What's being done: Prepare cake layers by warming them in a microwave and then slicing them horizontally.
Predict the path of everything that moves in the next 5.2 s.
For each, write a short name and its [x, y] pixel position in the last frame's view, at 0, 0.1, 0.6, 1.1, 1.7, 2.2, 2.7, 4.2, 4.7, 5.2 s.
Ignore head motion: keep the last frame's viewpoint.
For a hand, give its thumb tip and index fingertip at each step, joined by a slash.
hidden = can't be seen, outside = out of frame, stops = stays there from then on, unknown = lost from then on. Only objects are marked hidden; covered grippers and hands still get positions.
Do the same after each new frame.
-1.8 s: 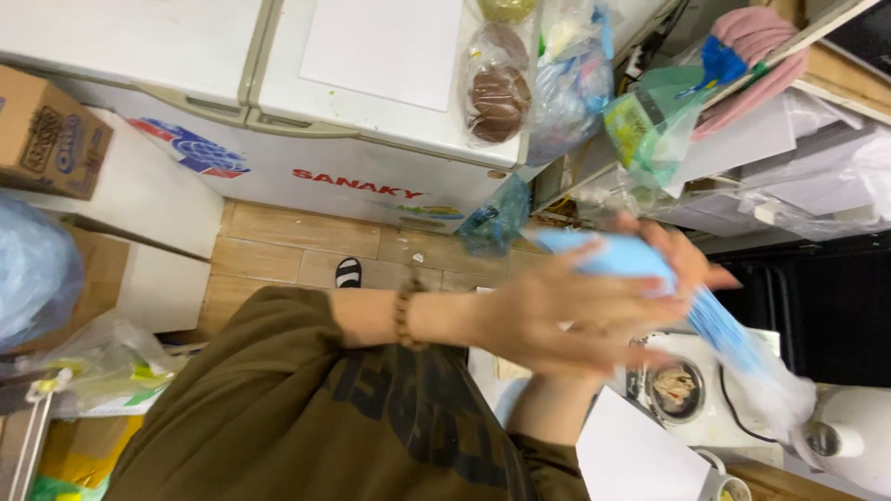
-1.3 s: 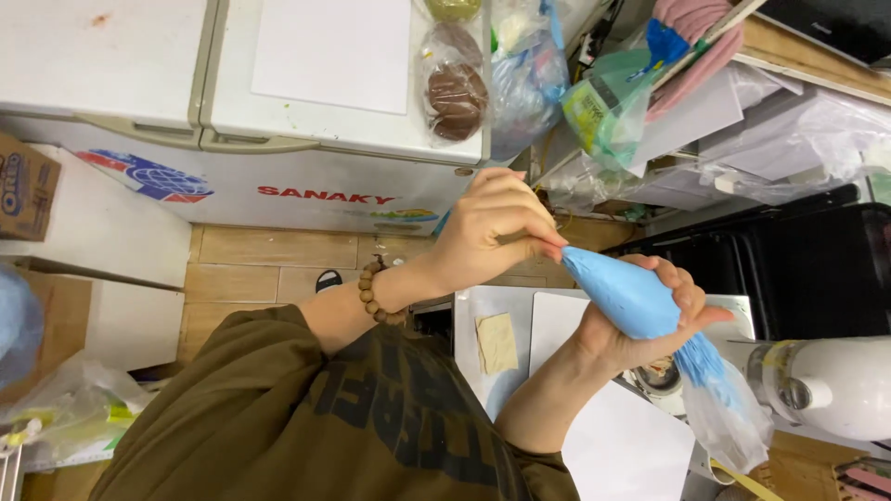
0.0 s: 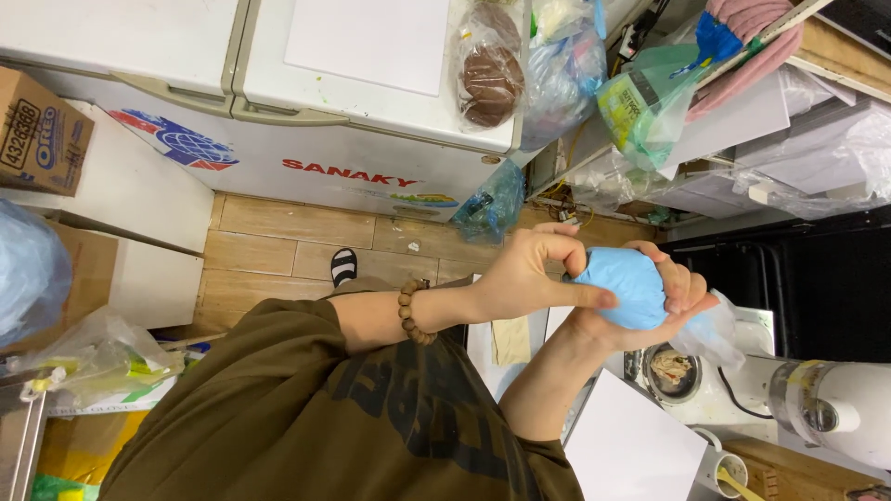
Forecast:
blue frosting piping bag: [622, 287] [626, 286] [633, 281] [639, 291] [617, 280] [638, 285] [650, 291] outside outside outside
left hand: [603, 310]/[559, 287] [601, 297]/[568, 291] [574, 282]/[607, 270] [595, 307]/[600, 277] [586, 287]/[561, 271] [588, 275]/[595, 262] [582, 240]/[568, 241] [527, 379]/[533, 370] [540, 453]/[596, 440] [562, 457]/[609, 443]
right hand: [718, 296]/[677, 312] [724, 302]/[673, 315] [714, 292]/[673, 301] [734, 313]/[678, 317] [695, 293]/[651, 301] [733, 305]/[681, 311] [749, 317]/[698, 321] outside outside outside

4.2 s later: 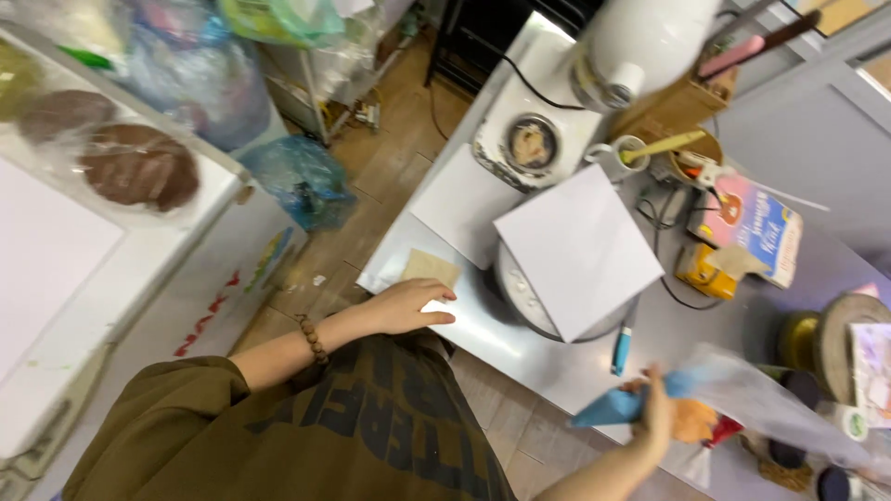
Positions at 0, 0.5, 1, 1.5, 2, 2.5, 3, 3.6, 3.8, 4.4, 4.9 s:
blue frosting piping bag: [633, 401] [637, 331] [669, 330] [669, 330] [669, 330] hidden hidden hidden hidden hidden hidden
teal-handled spatula: [624, 342] [624, 342] [704, 244] [742, 77] [740, 40] hidden hidden hidden hidden hidden hidden
left hand: [451, 320]/[452, 301] [521, 333]/[542, 282] [536, 317]/[551, 272] [537, 333]/[552, 284] [532, 339]/[549, 294] [450, 297]/[440, 261] [202, 347]/[175, 344] [159, 286]/[138, 270] [119, 199]/[101, 179] [274, 21]/outside outside
right hand: [654, 364]/[640, 369] [620, 307]/[651, 312] [670, 245]/[674, 239] [743, 73]/[750, 64] [775, 25]/[794, 2] unknown

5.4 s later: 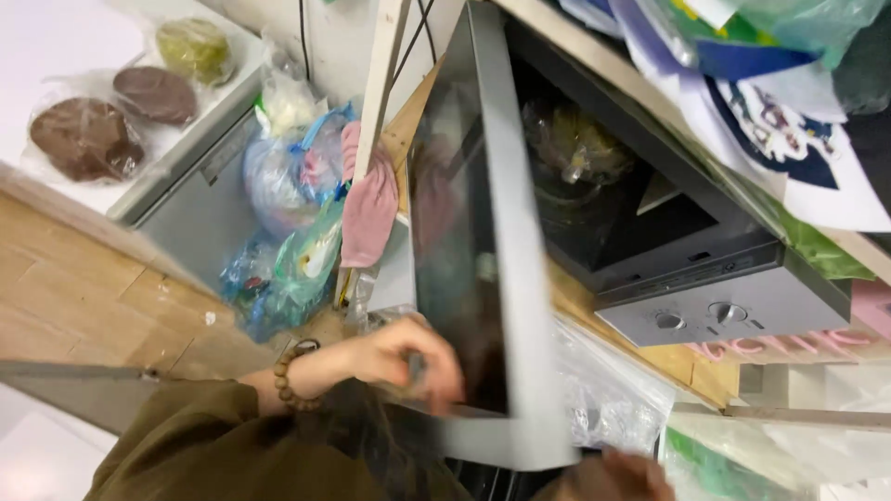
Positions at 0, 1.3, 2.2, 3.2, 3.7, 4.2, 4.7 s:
microwave door: [480, 237] [388, 232] stops
yellow cake layer in plastic: [578, 143] [519, 331] [517, 348] [508, 367] [422, 310] [381, 327] [388, 327]
brown cake layer in loose plastic bag: hidden [542, 139] [542, 139] [542, 139] [542, 139] [558, 124] [566, 152]
left hand: [408, 387]/[451, 383] [468, 287]/[505, 264] [473, 348]/[506, 287] [492, 361]/[531, 312] [389, 305]/[427, 304] [344, 315]/[370, 313] [357, 318]/[381, 314]
right hand: [612, 437]/[618, 427] [579, 339]/[552, 305] [598, 370]/[542, 308] [604, 361]/[558, 304] [504, 183]/[539, 140] [578, 114]/[574, 113] [586, 167]/[606, 155]

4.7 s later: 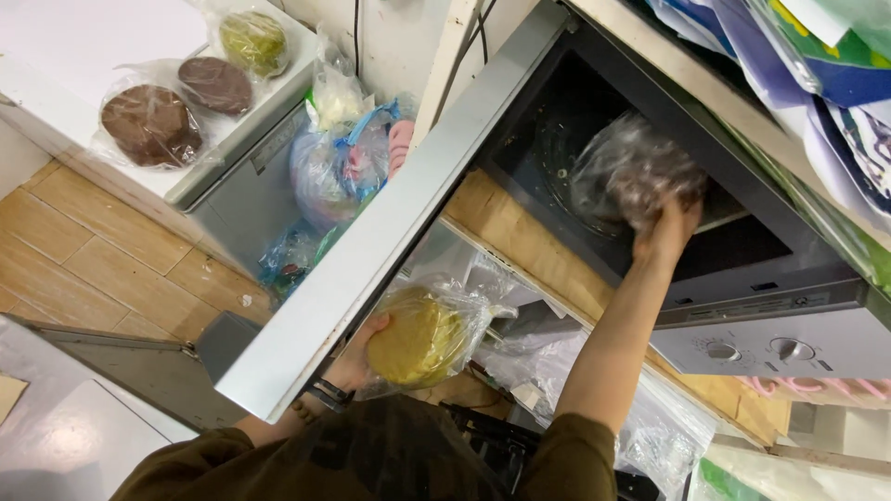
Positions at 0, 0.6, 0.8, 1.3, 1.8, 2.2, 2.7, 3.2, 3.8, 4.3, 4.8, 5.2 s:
microwave door: [390, 223] [390, 223] [395, 238] [604, 202] [504, 140] stops
yellow cake layer in plastic: [415, 337] [363, 309] [306, 278] [403, 321] [278, 232] [196, 172] [108, 109] [135, 85] stops
brown cake layer in loose plastic bag: [640, 170] [657, 389] [672, 427] [672, 457] [311, 280] [138, 226] [47, 98] [91, 71] stops
thick chocolate cake layer in plastic: [150, 125] [150, 125] [150, 125] [150, 125] [150, 125] [150, 125] [150, 125] [169, 145] [252, 206] [301, 189] [355, 229] [53, 66]
thin chocolate cake layer in plastic: [216, 85] [216, 85] [216, 85] [216, 85] [216, 85] [216, 85] [216, 85] [216, 85] [216, 85] [174, 64] [327, 227] hidden
green cake layer in plastic: [253, 42] [253, 42] [253, 42] [253, 42] [253, 42] [253, 42] [253, 42] [253, 42] [253, 42] [253, 42] [253, 42] [290, 76]
left hand: [386, 317]/[412, 314] [340, 292]/[367, 260] [337, 285]/[368, 236] [398, 306]/[426, 269] [281, 273]/[312, 261] [149, 245]/[195, 256] [53, 112]/[96, 109] [97, 132]/[126, 153] [233, 159]/[230, 157] [290, 155]/[289, 143] [295, 82]/[284, 100] [298, 81]/[265, 66]
right hand: [660, 187]/[686, 175] [637, 396]/[668, 367] [635, 448]/[666, 422] [569, 402]/[593, 371] [345, 285]/[360, 234] [169, 233]/[187, 186] [216, 157]/[234, 144] [217, 154]/[241, 165] [310, 216]/[303, 222] [359, 226]/[349, 218] [393, 272]/[382, 257] [209, 295]/[260, 225]

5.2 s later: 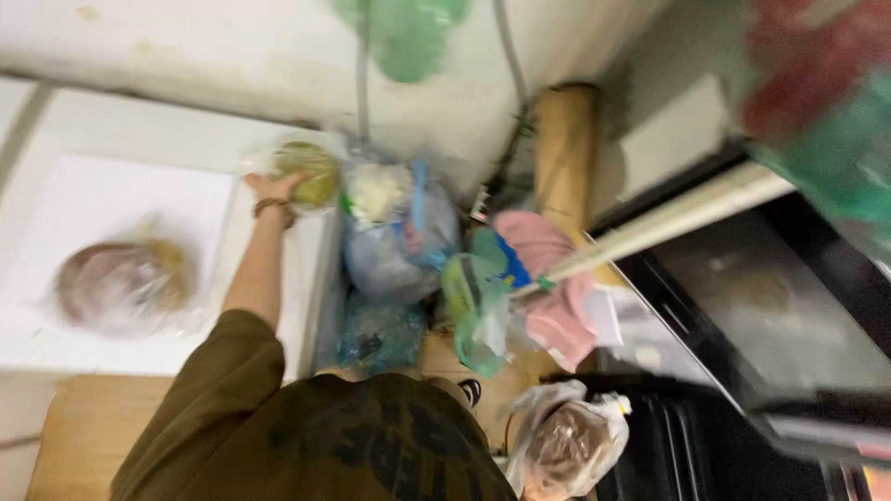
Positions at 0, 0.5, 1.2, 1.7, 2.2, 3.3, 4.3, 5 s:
microwave door: [759, 306] [803, 365] outside outside outside [743, 283] [683, 183] [683, 183]
thick chocolate cake layer in plastic: [571, 441] outside [785, 401] [798, 228] outside outside hidden hidden
green cake layer in plastic: [305, 174] [359, 299] [615, 406] [732, 475] [731, 423] [873, 249] hidden hidden
left hand: [306, 172]/[254, 167] [320, 300]/[323, 291] [537, 381]/[534, 372] [650, 439]/[614, 390] [650, 394]/[636, 366] outside/[751, 459] outside/[718, 447] outside/[711, 444]
right hand: outside/[690, 441] outside [777, 366]/[777, 350] [839, 204]/[786, 179] [783, 399]/[778, 341] [855, 360]/[861, 348] outside/[861, 371] outside/[880, 366]

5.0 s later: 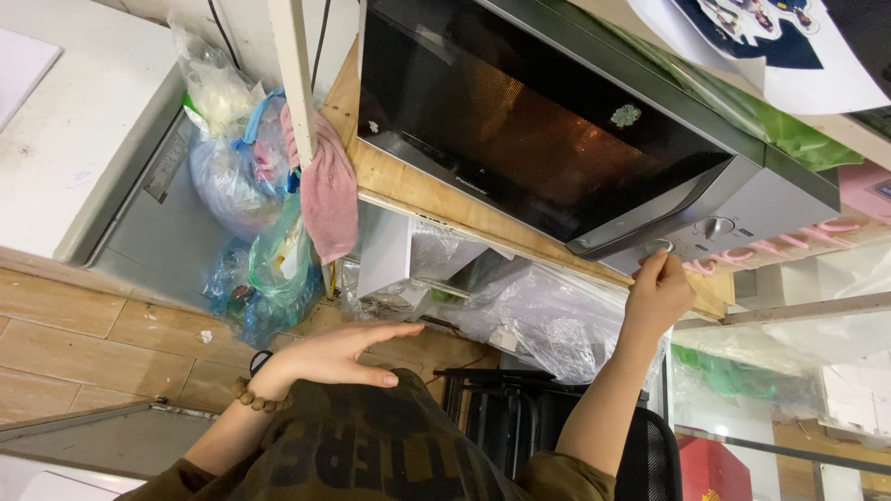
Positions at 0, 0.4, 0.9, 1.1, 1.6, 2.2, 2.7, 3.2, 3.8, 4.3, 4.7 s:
left hand: [395, 383]/[420, 324] [381, 383]/[402, 322] [297, 383]/[310, 324] [223, 362]/[238, 305] outside [1, 219]/[2, 189] outside outside outside outside outside
right hand: [663, 248]/[643, 263] [603, 262]/[599, 278] [419, 267]/[420, 260] [396, 270]/[397, 249] [279, 289]/[293, 263] [207, 263]/[223, 243] outside outside [29, 156]/[62, 129] outside outside

